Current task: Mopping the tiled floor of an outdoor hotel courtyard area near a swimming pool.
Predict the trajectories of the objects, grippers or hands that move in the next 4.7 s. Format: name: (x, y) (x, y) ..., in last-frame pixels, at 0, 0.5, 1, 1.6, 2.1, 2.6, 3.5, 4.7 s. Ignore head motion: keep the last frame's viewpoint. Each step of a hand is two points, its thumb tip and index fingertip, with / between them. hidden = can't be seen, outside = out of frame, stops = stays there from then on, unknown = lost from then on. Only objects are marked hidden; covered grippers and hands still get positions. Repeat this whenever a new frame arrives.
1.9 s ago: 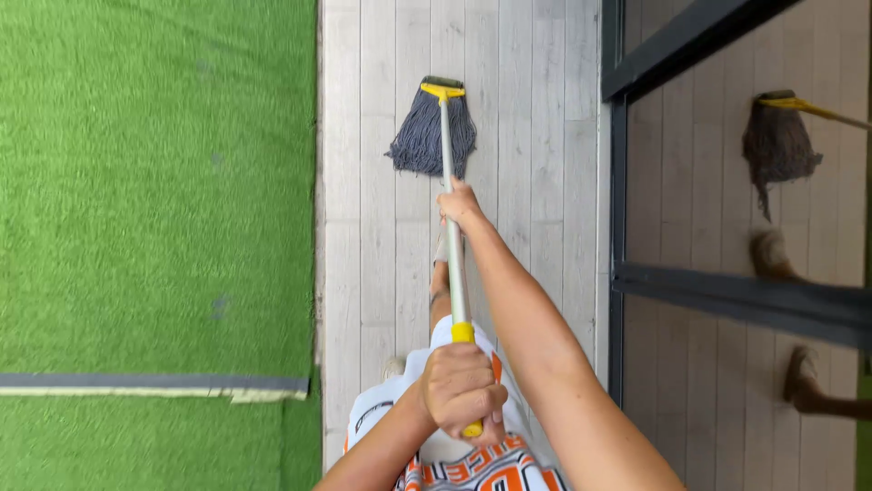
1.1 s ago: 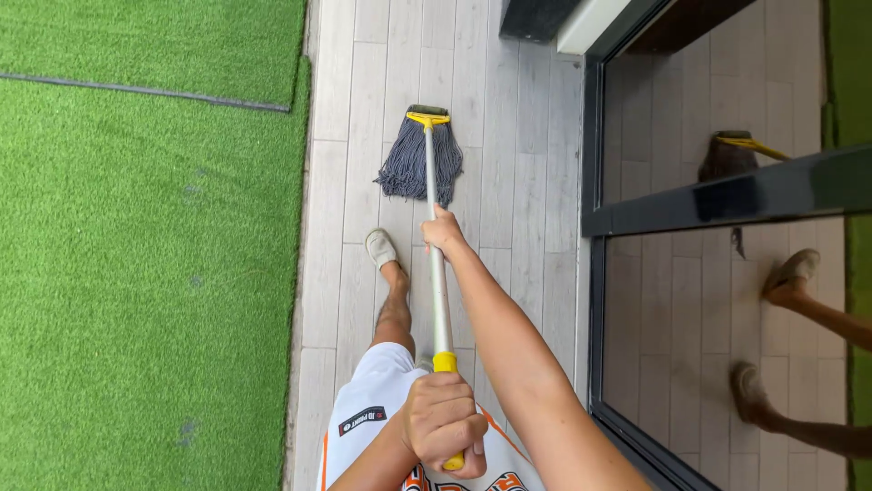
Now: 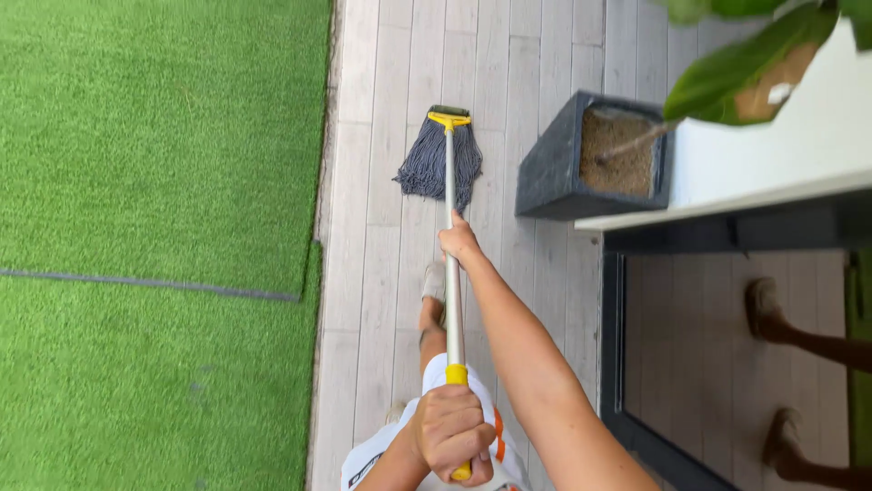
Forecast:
string mop with yellow grip: (450, 205) outside outside outside outside outside outside outside
left hand: (483, 440)/(487, 440) (495, 115)/(502, 96) outside outside outside outside outside outside
right hand: (447, 237)/(454, 210) (459, 81)/(460, 66) outside outside outside outside outside outside

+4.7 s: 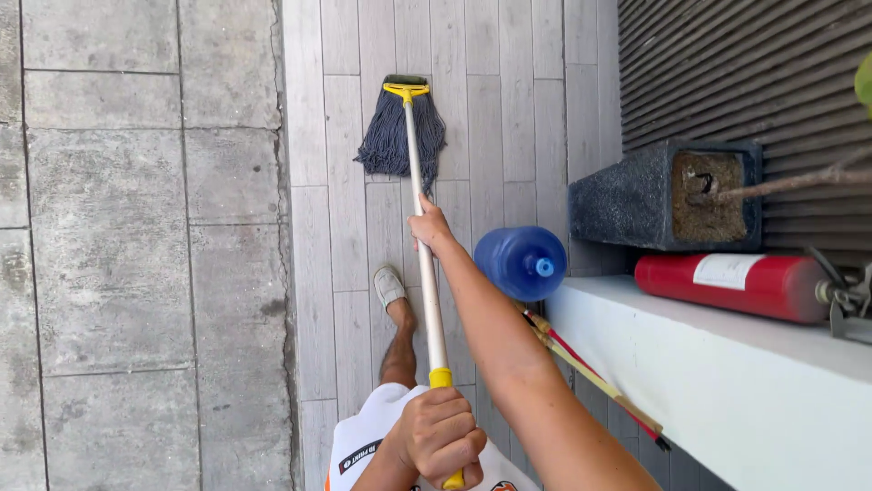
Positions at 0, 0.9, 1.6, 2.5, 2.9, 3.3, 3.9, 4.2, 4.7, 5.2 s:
string mop with yellow grip: (416, 184) outside outside outside outside outside outside outside outside outside
left hand: (482, 448)/(475, 445) outside outside outside outside outside outside outside outside outside
right hand: (415, 221)/(421, 194) outside outside outside outside outside outside outside outside unknown

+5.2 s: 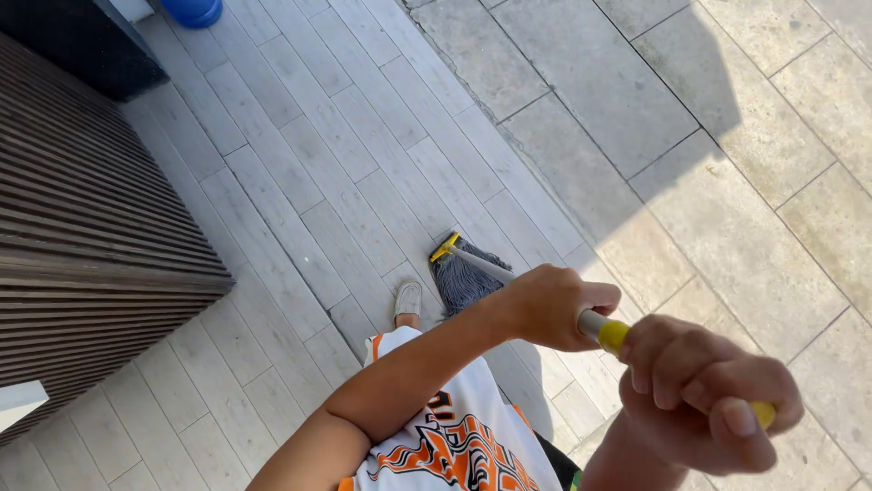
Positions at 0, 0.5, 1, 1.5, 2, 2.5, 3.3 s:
string mop with yellow grip: (511, 281) (538, 279) (615, 315) (588, 303) (511, 238) (436, 125) outside
left hand: (607, 343)/(585, 316) (679, 424)/(666, 403) (689, 420)/(684, 410) (588, 345)/(587, 345) (537, 313)/(538, 306) (472, 232)/(479, 192) (442, 24)/(432, 40)
right hand: (732, 403)/(710, 407) outside outside (690, 452)/(660, 433) (603, 389)/(580, 370) (509, 238)/(498, 232) (383, 61)/(385, 61)

